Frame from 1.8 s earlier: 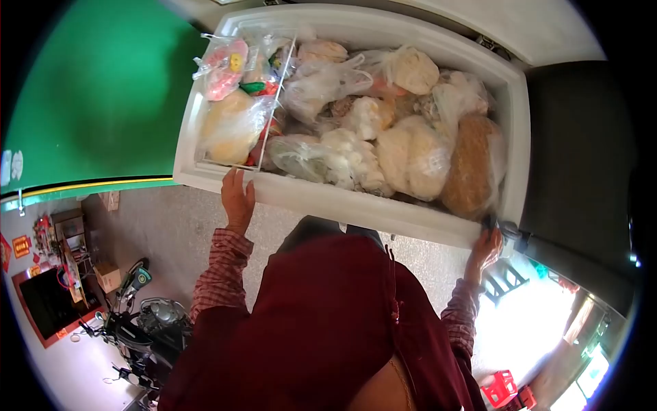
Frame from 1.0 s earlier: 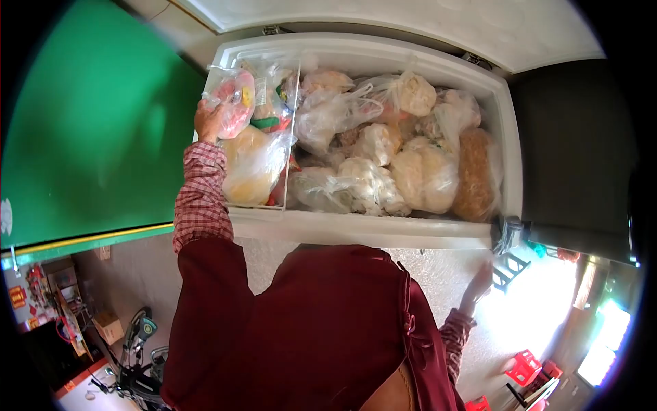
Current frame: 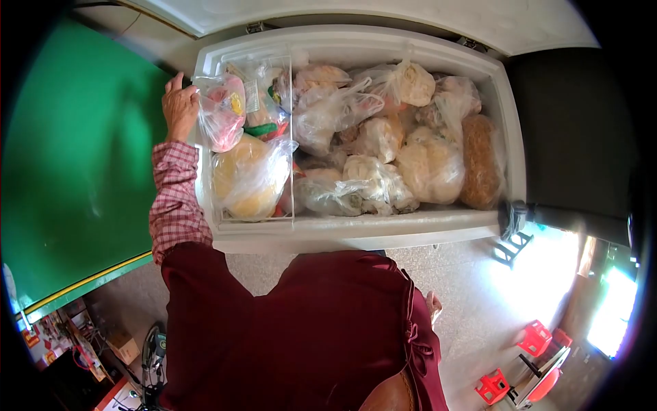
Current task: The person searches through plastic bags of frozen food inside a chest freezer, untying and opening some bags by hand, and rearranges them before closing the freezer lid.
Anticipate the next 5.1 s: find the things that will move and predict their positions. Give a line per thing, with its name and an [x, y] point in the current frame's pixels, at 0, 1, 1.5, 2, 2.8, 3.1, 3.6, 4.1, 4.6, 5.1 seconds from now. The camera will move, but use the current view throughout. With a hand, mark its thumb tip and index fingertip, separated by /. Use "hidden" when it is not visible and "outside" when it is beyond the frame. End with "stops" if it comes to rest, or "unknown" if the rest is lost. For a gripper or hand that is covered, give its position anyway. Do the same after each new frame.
small clear bag of pink meat with yellow label: [223, 111] [255, 112] [369, 130] [361, 138] [343, 150] [354, 149] [352, 146] [347, 152] [348, 145] [358, 153]
left hand: [193, 92]/[192, 89] [203, 58]/[205, 64] [364, 90]/[360, 94] [369, 103]/[357, 108] [338, 165]/[331, 159] [349, 167]/[361, 138] [348, 159]/[365, 128] [341, 137]/[334, 118] [342, 158]/[340, 155] [364, 144]/[363, 122]
right hand: [432, 291]/[425, 294] [422, 290]/[414, 293] [415, 303]/[407, 304] [412, 308]/[406, 307] [411, 307]/[406, 306] [417, 302]/[411, 303] [418, 302]/[411, 303] [416, 307]/[408, 307] [421, 296]/[415, 296] [414, 305]/[407, 305]

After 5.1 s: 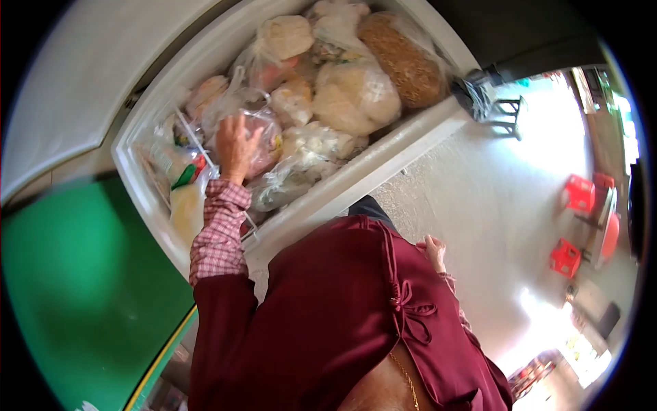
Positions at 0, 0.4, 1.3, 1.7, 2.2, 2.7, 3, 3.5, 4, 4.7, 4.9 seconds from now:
left hand: [260, 130]/[244, 114] [267, 136]/[256, 120] [240, 140]/[239, 143] [263, 145]/[245, 135] [240, 147]/[240, 148] [243, 142]/[240, 146] [240, 159]/[237, 160] [242, 149]/[238, 152] [227, 138]/[228, 131] [247, 131]/[237, 133] [218, 135]/[209, 144]
right hand: [427, 235]/[422, 238] [426, 244]/[421, 244] [457, 241]/[453, 241] [461, 235]/[457, 236] [446, 229]/[439, 235] [441, 228]/[435, 232] unknown

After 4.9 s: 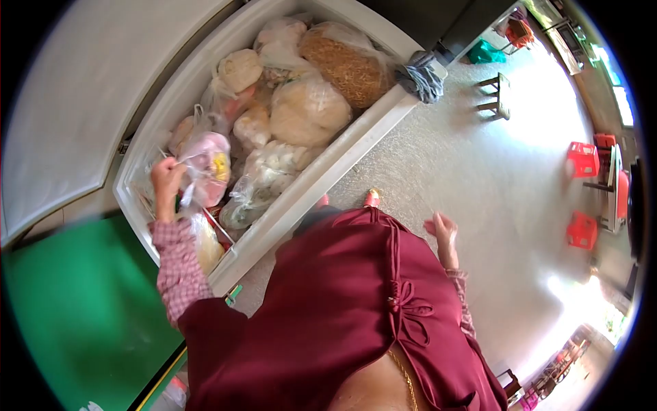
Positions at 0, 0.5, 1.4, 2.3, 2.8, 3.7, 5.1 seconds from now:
small clear bag of pink meat with yellow label: [207, 169] [337, 171] [416, 197] [433, 201] [439, 195] [427, 174] [430, 180]
large bag of brown shredded food: [346, 65] [346, 65] [346, 65] [346, 65] [346, 65] [338, 58] [227, 91]
left hand: [182, 167]/[176, 174] [314, 153]/[302, 159] [445, 202]/[445, 191] [423, 154]/[424, 149] [315, 112]/[300, 103] [373, 61]/[379, 52] [188, 76]/[183, 77]
right hand: [436, 214]/[430, 216] [349, 184]/[350, 125] [453, 195]/[447, 185] [461, 201]/[455, 200] [462, 205]/[454, 205] [446, 190]/[443, 193] [447, 193]/[442, 195]

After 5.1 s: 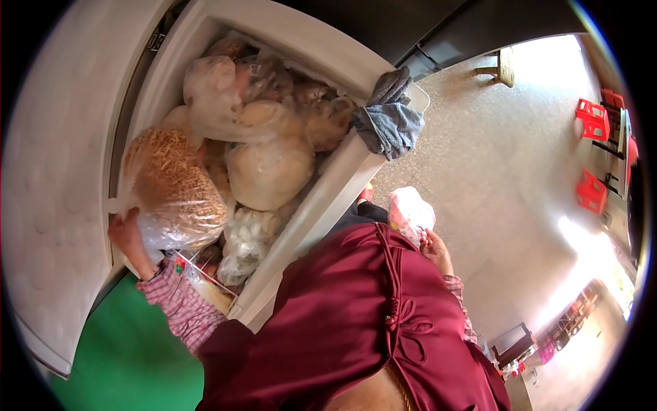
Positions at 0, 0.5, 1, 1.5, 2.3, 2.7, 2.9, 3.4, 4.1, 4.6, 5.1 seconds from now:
small clear bag of pink meat with yellow label: [411, 214] [410, 217] [411, 224] [410, 227] [410, 231] [410, 233] [407, 231] [409, 228] [408, 220] [406, 230] [402, 228]
large bag of brown shredded food: [174, 188] [194, 181] [176, 132] stops
whitish bag of pale food chunks: [214, 90] [214, 90] [214, 90] [197, 91] [204, 74] stops
translucent carrier bag with green print holding meat packs: [263, 79] [263, 79] [263, 79] [263, 79] [264, 74] [268, 74] [267, 73] [274, 71] [262, 60] [263, 68] [261, 69]
left hand: [131, 208]/[128, 204] [161, 176]/[152, 181] [252, 97]/[253, 83] [200, 108]/[200, 99] [263, 77]/[257, 60] [263, 76]/[255, 65] [254, 78]/[253, 69] [254, 92]/[256, 85] [238, 56]/[235, 48] [247, 79]/[244, 70] [242, 86]/[241, 74]
right hand: [429, 230]/[424, 230] [429, 234]/[426, 236] [429, 245]/[426, 249] [427, 245]/[424, 248] [428, 254]/[425, 256] [426, 256]/[423, 259] [425, 254]/[422, 257] [426, 251]/[422, 254] [426, 244]/[423, 247] [422, 252]/[419, 255] [420, 251]/[418, 255]

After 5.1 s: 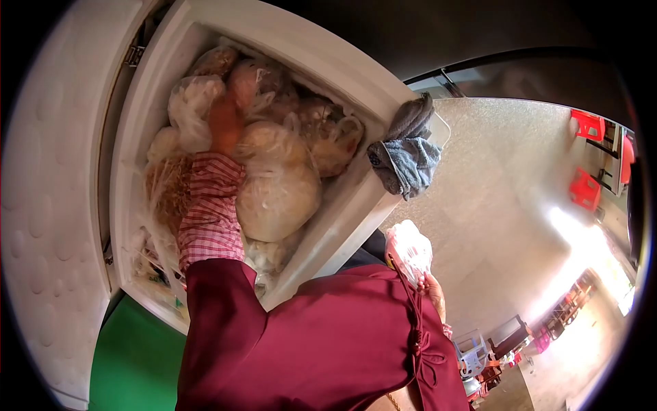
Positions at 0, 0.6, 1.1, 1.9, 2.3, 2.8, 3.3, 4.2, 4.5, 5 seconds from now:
small clear bag of pink meat with yellow label: [409, 251] [410, 252] [407, 247] [410, 244] [410, 247] [417, 233] [436, 237] [408, 327] [363, 343] [370, 345]
translucent carrier bag with green print holding meat packs: [261, 89] [260, 88] [259, 87] [258, 97] [251, 103] [198, 149] [254, 366] outside [264, 376] [267, 347]
left hand: [237, 106]/[235, 92] [262, 105]/[265, 95] [273, 108]/[268, 109] [207, 91]/[213, 84] [193, 131]/[195, 119] [65, 288]/[32, 261] outside [297, 410]/outside [330, 388]/[330, 387] [368, 371]/[374, 369]
right hand: [426, 273]/[424, 277] [427, 273]/[423, 275] [425, 269]/[421, 272] [427, 265]/[423, 268] [427, 267]/[423, 269] [435, 250]/[432, 252] [454, 243]/[450, 241] [443, 335]/[434, 311] [383, 360]/[375, 330] [371, 354]/[360, 350]

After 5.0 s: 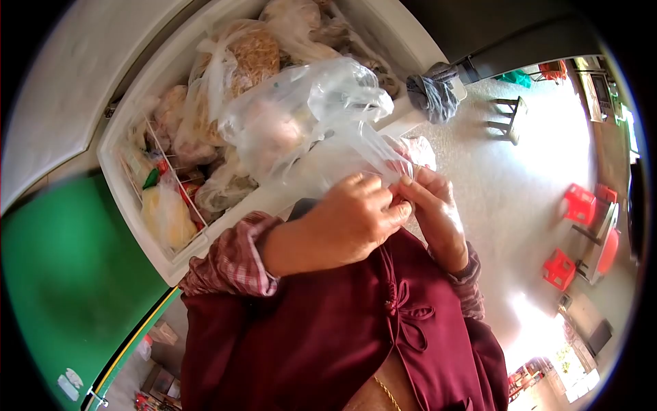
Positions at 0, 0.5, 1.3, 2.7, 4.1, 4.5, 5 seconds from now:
small clear bag of pink meat with yellow label: [409, 160] [405, 172] [393, 182] [405, 178] [414, 177] [405, 175] [397, 174]
translucent carrier bag with green print holding meat packs: [293, 123] [318, 124] [316, 144] [305, 120] [290, 134] stops
left hand: [390, 227]/[404, 210] [252, 95]/[257, 91] [209, 190]/[223, 163] [377, 189]/[394, 172] [255, 116]/[253, 107] [254, 102]/[253, 92] [280, 109]/[272, 101]
right hand: [407, 177]/[390, 180] [422, 180]/[417, 200] [425, 178]/[404, 173] [436, 169]/[415, 159] [411, 178]/[399, 178] [410, 175]/[399, 177] [415, 175]/[396, 166]

